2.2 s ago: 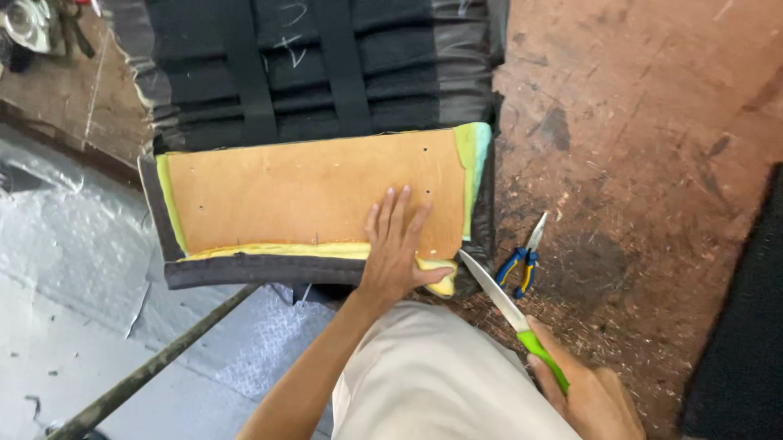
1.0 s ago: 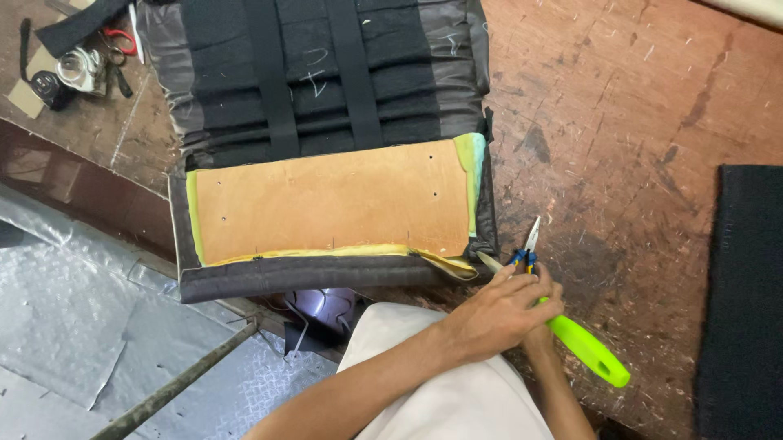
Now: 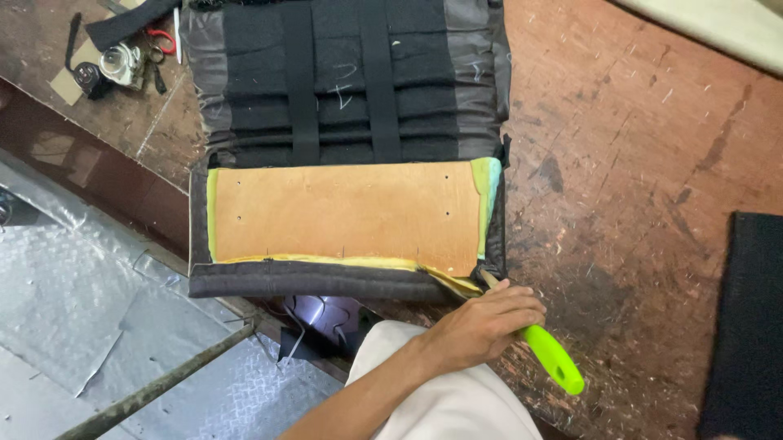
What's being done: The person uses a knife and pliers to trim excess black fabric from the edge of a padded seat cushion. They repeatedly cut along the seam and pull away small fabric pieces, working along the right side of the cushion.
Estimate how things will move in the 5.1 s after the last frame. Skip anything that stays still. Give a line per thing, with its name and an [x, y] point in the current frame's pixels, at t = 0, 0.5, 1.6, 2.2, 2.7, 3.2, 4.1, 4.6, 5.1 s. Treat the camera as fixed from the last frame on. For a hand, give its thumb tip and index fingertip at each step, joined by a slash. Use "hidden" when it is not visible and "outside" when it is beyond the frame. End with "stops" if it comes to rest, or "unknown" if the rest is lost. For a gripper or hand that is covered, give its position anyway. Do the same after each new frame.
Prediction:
knife with green handle: [524, 325] [564, 329] [564, 306] [562, 313] [558, 318] [559, 347] [535, 345] stops
blue and yellow needle-nose pliers: hidden hidden [753, 429] [726, 405] [725, 408] [701, 391] [636, 376] [607, 396] [599, 385]
left hand: [519, 337]/[541, 319] [549, 336]/[575, 324] [550, 331]/[579, 308] [550, 326]/[576, 314] [545, 330]/[574, 317] [553, 357]/[567, 350] [526, 356]/[549, 348] [524, 365]/[548, 358] [527, 363]/[548, 357]
right hand: [676, 390]/[718, 371] [625, 380]/[639, 365] [692, 399]/[724, 391] [666, 405]/[754, 380] [671, 409]/[762, 385] [650, 407]/[721, 371] [583, 403]/[632, 357] [567, 417]/[619, 368] [569, 416]/[618, 364]

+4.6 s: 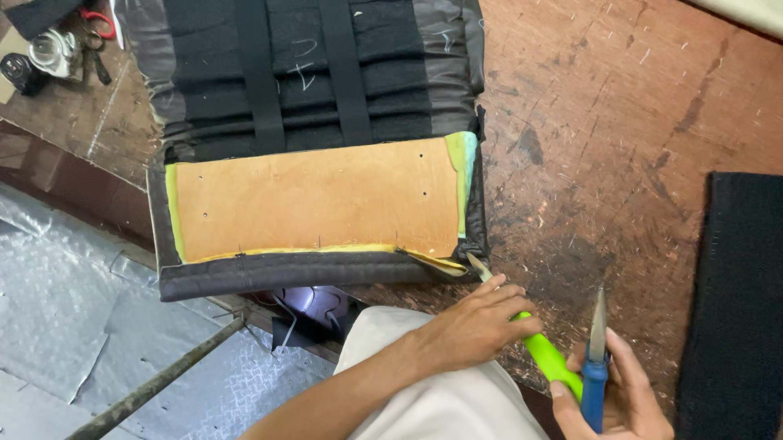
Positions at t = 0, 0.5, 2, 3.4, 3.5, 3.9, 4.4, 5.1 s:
knife with green handle: [524, 324] [523, 322] [551, 270] [563, 254] [568, 256] [587, 266] [563, 271] [511, 261]
blue and yellow needle-nose pliers: [595, 369] [595, 366] outside [709, 303] [706, 286] [687, 306] [662, 333] [650, 336]
left hand: [513, 338]/[536, 330] [516, 336]/[536, 329] [609, 268]/[575, 269] [622, 243]/[592, 249] [628, 246]/[600, 247] [642, 265]/[621, 264] [629, 282]/[612, 280] [543, 285]/[541, 280]
right hand: [557, 384]/[604, 334] [559, 384]/[604, 330] [710, 321]/outside [684, 276]/[737, 225] [686, 277]/[737, 224] [692, 300]/[736, 242] [644, 340]/[700, 286] [608, 351]/[669, 323]

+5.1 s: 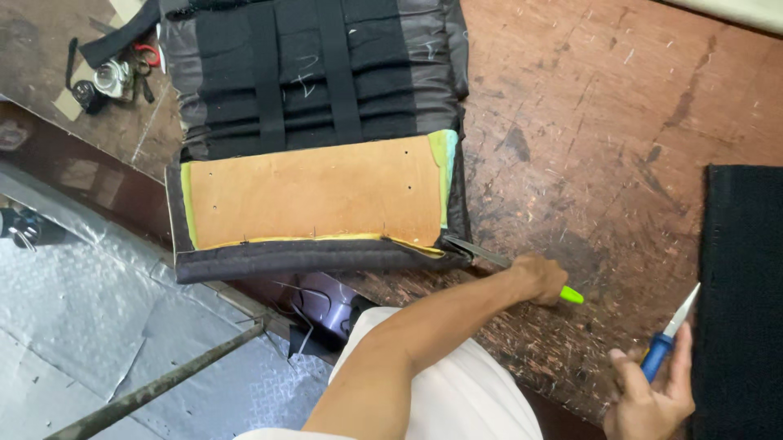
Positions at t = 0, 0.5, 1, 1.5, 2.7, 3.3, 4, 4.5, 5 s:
knife with green handle: [520, 269] [535, 270] [542, 266] [534, 258] [534, 265] [526, 260] [522, 218] [372, 168] [378, 175]
blue and yellow needle-nose pliers: [662, 342] [653, 327] [652, 318] [695, 326] [683, 379] [737, 369] [574, 314] [511, 254] [524, 257]
left hand: [553, 293]/[552, 288] [570, 298]/[575, 270] [582, 282]/[587, 265] [594, 256]/[571, 264] [579, 276]/[582, 259] [554, 279]/[557, 262] [557, 232]/[559, 212] [404, 156]/[406, 142] [415, 159]/[415, 148]
right hand: [617, 357]/[683, 329] [610, 347]/[668, 313] [610, 339]/[669, 297] [641, 343]/[726, 299] [630, 326]/[713, 296] [623, 339]/[688, 318] [565, 324]/[556, 309] [511, 268]/[516, 270] [532, 273]/[541, 276]

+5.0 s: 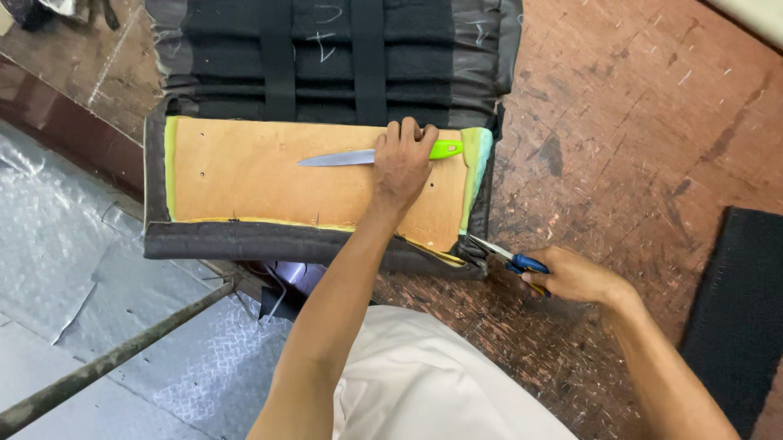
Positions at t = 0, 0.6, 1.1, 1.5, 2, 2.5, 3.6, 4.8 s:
knife with green handle: [382, 155] [374, 170] [364, 155] [372, 157] [379, 162] [373, 172] [385, 251] [372, 214]
blue and yellow needle-nose pliers: [516, 262] [499, 279] [496, 279] [499, 276] [497, 280] [505, 298] [472, 203] [465, 189]
left hand: [425, 144]/[428, 132] [417, 157]/[420, 147] [412, 152]/[412, 135] [418, 154]/[418, 136] [421, 151]/[424, 140] [418, 181]/[417, 160] [415, 273]/[422, 265] [425, 208]/[410, 207]
right hand: [522, 278]/[530, 283] [494, 282]/[494, 277] [493, 284]/[486, 274] [496, 288]/[501, 293] [497, 289]/[499, 288] [497, 306]/[492, 295] [452, 205]/[467, 208] [441, 200]/[460, 197]

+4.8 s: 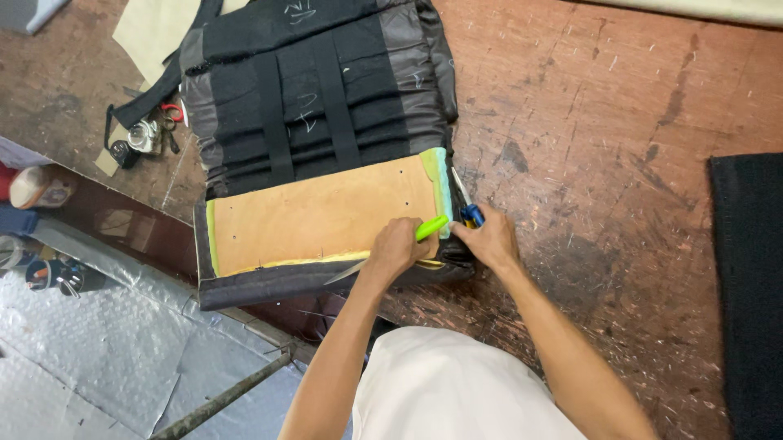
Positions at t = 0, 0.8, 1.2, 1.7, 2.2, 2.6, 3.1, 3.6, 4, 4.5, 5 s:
knife with green handle: [389, 251] [395, 253] [392, 254] [297, 365] [522, 311] [496, 320] [506, 311] [504, 310] [499, 303] [476, 302] [419, 224]
blue and yellow needle-nose pliers: [470, 211] [463, 208] [494, 217] [513, 248] [595, 307] [593, 369] outside [551, 389] [607, 429] [590, 403] [523, 361]
left hand: [434, 235]/[422, 237] [439, 239]/[429, 240] [439, 239]/[427, 241] [332, 352]/[340, 341] [550, 347]/[568, 321] [543, 350]/[520, 340] [551, 338]/[526, 328] [529, 340]/[542, 328] [523, 334]/[534, 319] [482, 338]/[477, 334] [479, 236]/[464, 222]
right hand: [450, 226]/[468, 220] [456, 224]/[469, 216] [470, 222]/[479, 215] [490, 261]/[496, 254] [577, 328]/[602, 285] [566, 379]/[607, 350] [583, 429]/[698, 431] [528, 407]/[612, 387] [547, 406]/[639, 408] [559, 408]/[618, 390] [514, 367]/[511, 353]

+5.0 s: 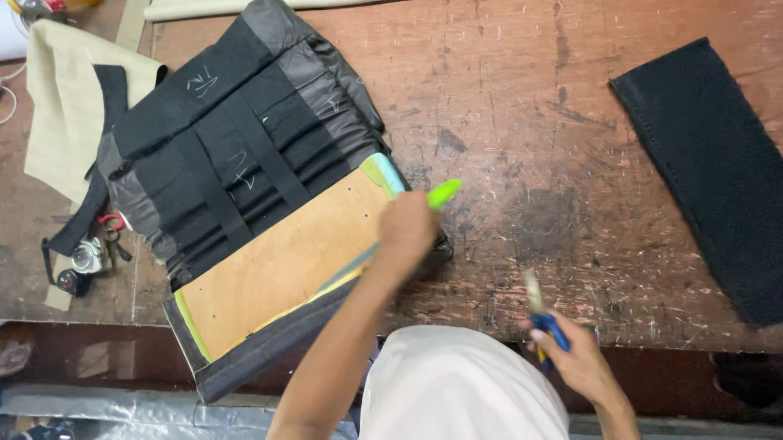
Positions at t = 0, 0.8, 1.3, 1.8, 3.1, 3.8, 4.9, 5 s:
knife with green handle: [394, 235] [404, 249] [408, 250] [405, 241] [414, 250] [433, 220] [406, 310] [404, 309]
blue and yellow needle-nose pliers: [542, 323] [486, 260] [482, 265] [479, 265] [490, 274] [607, 288] [574, 273] [566, 264]
left hand: [452, 224]/[434, 217] [439, 231]/[428, 228] [441, 231]/[431, 230] [439, 228]/[430, 227] [449, 228]/[438, 229] [461, 204]/[453, 201] [438, 303]/[447, 286] [438, 301]/[447, 281]
right hand: [537, 332]/[528, 320] [489, 273]/[487, 277] [475, 272]/[481, 261] [479, 263]/[476, 280] [482, 283]/[490, 286] [589, 295]/[590, 289] [564, 288]/[577, 268] [560, 283]/[577, 256]

